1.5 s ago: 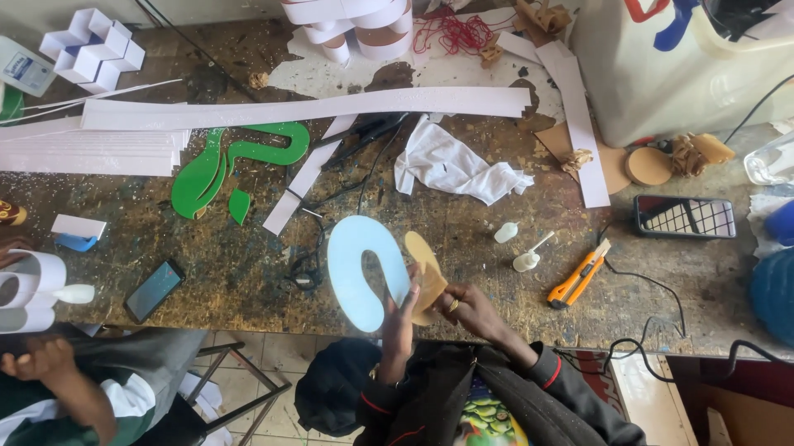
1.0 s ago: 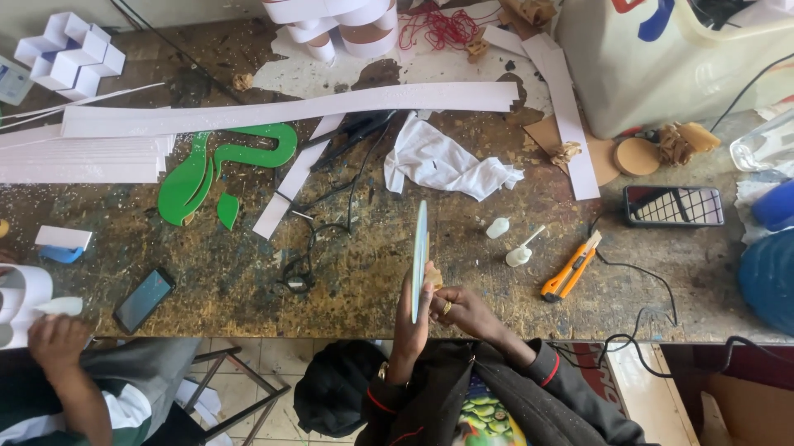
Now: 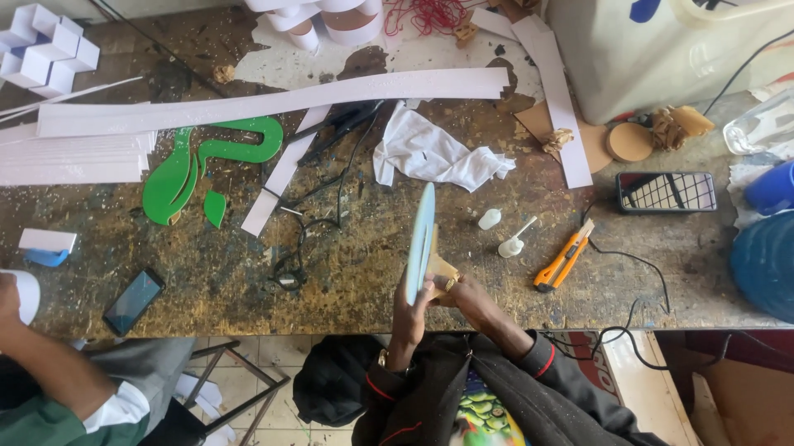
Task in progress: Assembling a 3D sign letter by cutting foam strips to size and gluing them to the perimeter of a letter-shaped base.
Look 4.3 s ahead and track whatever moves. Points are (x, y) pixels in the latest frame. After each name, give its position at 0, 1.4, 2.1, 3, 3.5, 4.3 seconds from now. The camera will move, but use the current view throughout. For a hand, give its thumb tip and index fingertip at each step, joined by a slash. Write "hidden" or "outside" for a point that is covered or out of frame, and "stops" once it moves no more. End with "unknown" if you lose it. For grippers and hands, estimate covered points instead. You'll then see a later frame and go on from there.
light blue letter S: (421, 244) (361, 242) (412, 238) (427, 244) (412, 237) (418, 239)
brown backing paper: (439, 270) (409, 287) (436, 307) (463, 314) (434, 305) (443, 315)
left hand: (426, 278)/(419, 254) (372, 290)/(372, 283) (404, 279)/(394, 267) (374, 264)/(401, 247) (401, 274)/(414, 264) (395, 269)/(411, 273)
right hand: (422, 271)/(421, 278) (425, 281)/(442, 269) (418, 298)/(419, 305) (462, 296)/(436, 302) (424, 291)/(428, 276) (430, 291)/(428, 287)

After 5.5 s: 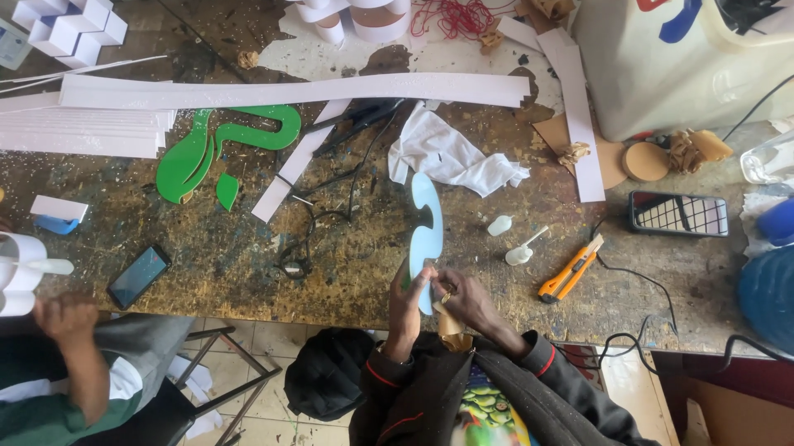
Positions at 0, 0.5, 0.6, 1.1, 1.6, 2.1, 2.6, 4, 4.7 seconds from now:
light blue letter S: (426, 243) (415, 243) (418, 241) (422, 243) (423, 243) (311, 252) (358, 251) (367, 247) (322, 260)
brown backing paper: (452, 325) (453, 316) (452, 317) (453, 325) (460, 323) (540, 312) (636, 217) (652, 223) (652, 223)
small white glue bottle: (499, 225) (499, 225) (499, 225) (499, 225) (499, 225) (499, 225) (499, 225) (556, 202) (563, 197)
white glue bottle with long nozzle: (519, 255) (519, 255) (519, 255) (519, 255) (519, 255) (519, 255) (519, 255) (598, 215) (600, 212)
left hand: (426, 267)/(429, 258) (402, 268)/(412, 266) (408, 269)/(416, 266) (396, 269)/(411, 270) (393, 274)/(408, 280) (272, 296)/(295, 290) (310, 295)/(326, 269) (326, 297)/(337, 269) (287, 318)/(299, 293)
right hand: (435, 288)/(434, 286) (448, 272)/(443, 280) (440, 278)/(439, 287) (434, 287)/(430, 291) (451, 281)/(446, 280) (553, 268)/(548, 268) (638, 220)/(661, 217) (540, 205)/(562, 199) (430, 180)/(427, 167)

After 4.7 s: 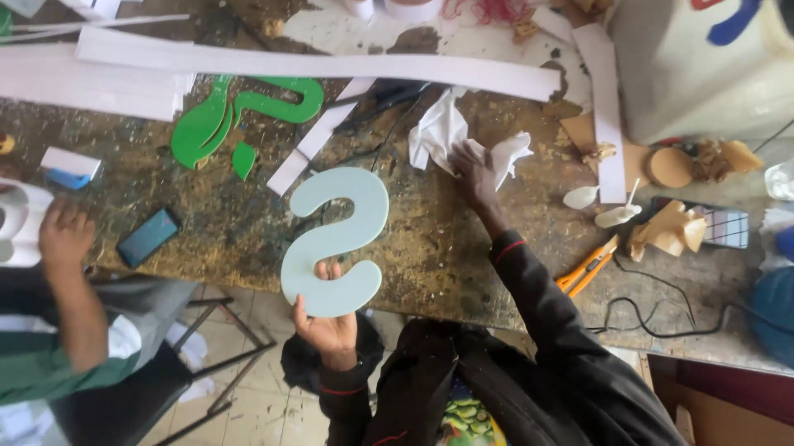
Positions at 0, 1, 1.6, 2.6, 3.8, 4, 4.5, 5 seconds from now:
light blue letter S: (335, 238) (344, 252) (374, 215) (438, 239) (458, 242) stops
white cloth: (457, 139) (398, 316) (413, 229) (504, 240) (512, 225) (515, 223) (513, 208) (505, 216)
long white foam strip: (323, 64) (323, 64) (323, 64) (323, 64) (353, 22) (360, 18) (364, 18) (360, 25)
long white foam strip: hidden hidden hidden hidden (339, 14) (346, 12) (345, 28) (344, 45)
left hand: (298, 293)/(311, 269) (334, 313)/(327, 280) (335, 252)/(348, 226) (408, 231)/(391, 233) (365, 39)/(379, 40) (378, 48)/(385, 32) (389, 64)/(395, 34) (384, 49)/(390, 25)
right hand: (448, 168)/(445, 155) (433, 310)/(408, 297) (371, 235)/(373, 212) (516, 235)/(504, 218) (506, 214)/(500, 208) (506, 213)/(501, 210) (505, 198)/(499, 195) (501, 209)/(504, 193)

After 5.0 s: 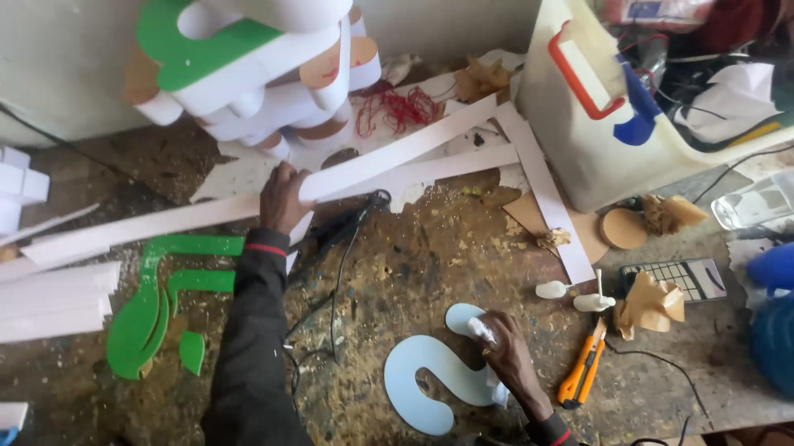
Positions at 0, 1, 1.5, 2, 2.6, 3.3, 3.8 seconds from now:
white cloth: (488, 353) (430, 330) (492, 376) (504, 426) (523, 197) (401, 329) (471, 235)
long white foam strip: (275, 198) (357, 382) (467, 425) (503, 435) outside (372, 404) (352, 420)
left hand: (310, 197)/(308, 177) (379, 333)/(391, 302) (453, 390)/(464, 367) (464, 435)/(454, 408) outside (381, 407)/(348, 367) (372, 417)/(330, 385)
right hand: (480, 334)/(477, 314) (421, 351)/(423, 302) (499, 352)/(482, 335) outside/(454, 408) (509, 195)/(493, 187) (367, 335)/(371, 313) (469, 240)/(453, 216)

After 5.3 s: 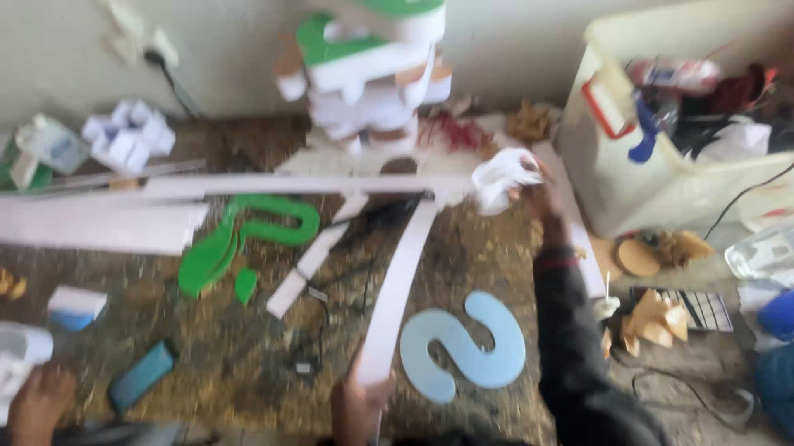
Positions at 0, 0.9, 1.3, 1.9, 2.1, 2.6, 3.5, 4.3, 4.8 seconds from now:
white cloth: (502, 177) (454, 265) (596, 181) (472, 296) (466, 302) (466, 327) (459, 326) outside (523, 271)
long white foam strip: (377, 353) (427, 331) (394, 373) (427, 305) (448, 302) (473, 308) (481, 274) (473, 228) (488, 263)
left hand: (390, 375)/(370, 344) (432, 360)/(403, 313) (398, 400)/(380, 353) (449, 320)/(414, 290) (470, 323)/(438, 289) (474, 264)/(472, 260) (512, 235)/(528, 221) (521, 145)/(534, 163) (526, 146)/(549, 181)
right hand: (508, 170)/(501, 162) (435, 271)/(420, 279) (583, 163)/(574, 155) (451, 304)/(444, 306) (502, 290)/(459, 283) (455, 317)/(450, 304) (457, 318)/(447, 317) outside (526, 270)/(511, 247)

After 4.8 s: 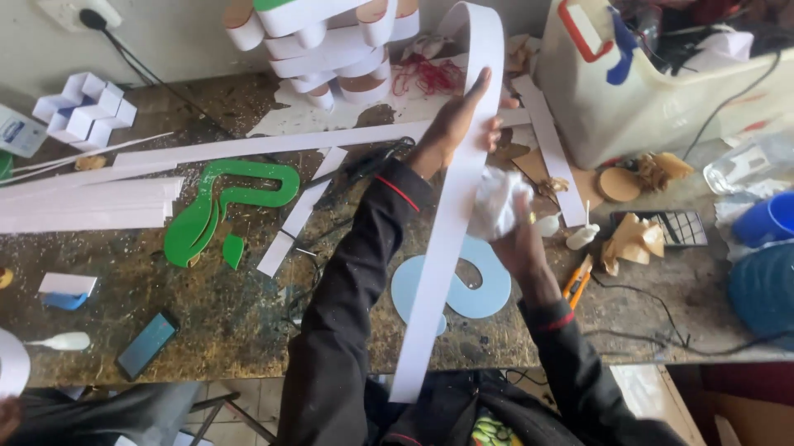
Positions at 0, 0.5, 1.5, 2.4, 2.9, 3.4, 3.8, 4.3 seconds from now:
white cloth: (496, 204) (375, 405) (393, 430) (406, 359) (457, 286) (435, 241) (477, 178) (500, 181)
long white foam strip: (459, 198) (446, 183) (436, 196) (452, 185) (413, 197) (425, 258) (455, 209) (475, 241)
left hand: (488, 70)/(516, 108) (487, 70)/(496, 104) (461, 88)/(482, 118) (466, 70)/(500, 101) (427, 127)/(459, 162) (402, 310)/(435, 324) (385, 362)/(409, 376) (421, 377)/(400, 364)
right hand: (499, 203)/(484, 182) (377, 387)/(371, 367) (414, 311)/(402, 311) (428, 333)/(437, 329) (444, 282)/(443, 290) (431, 234)/(424, 233) (484, 161)/(472, 158) (505, 170)/(481, 158)

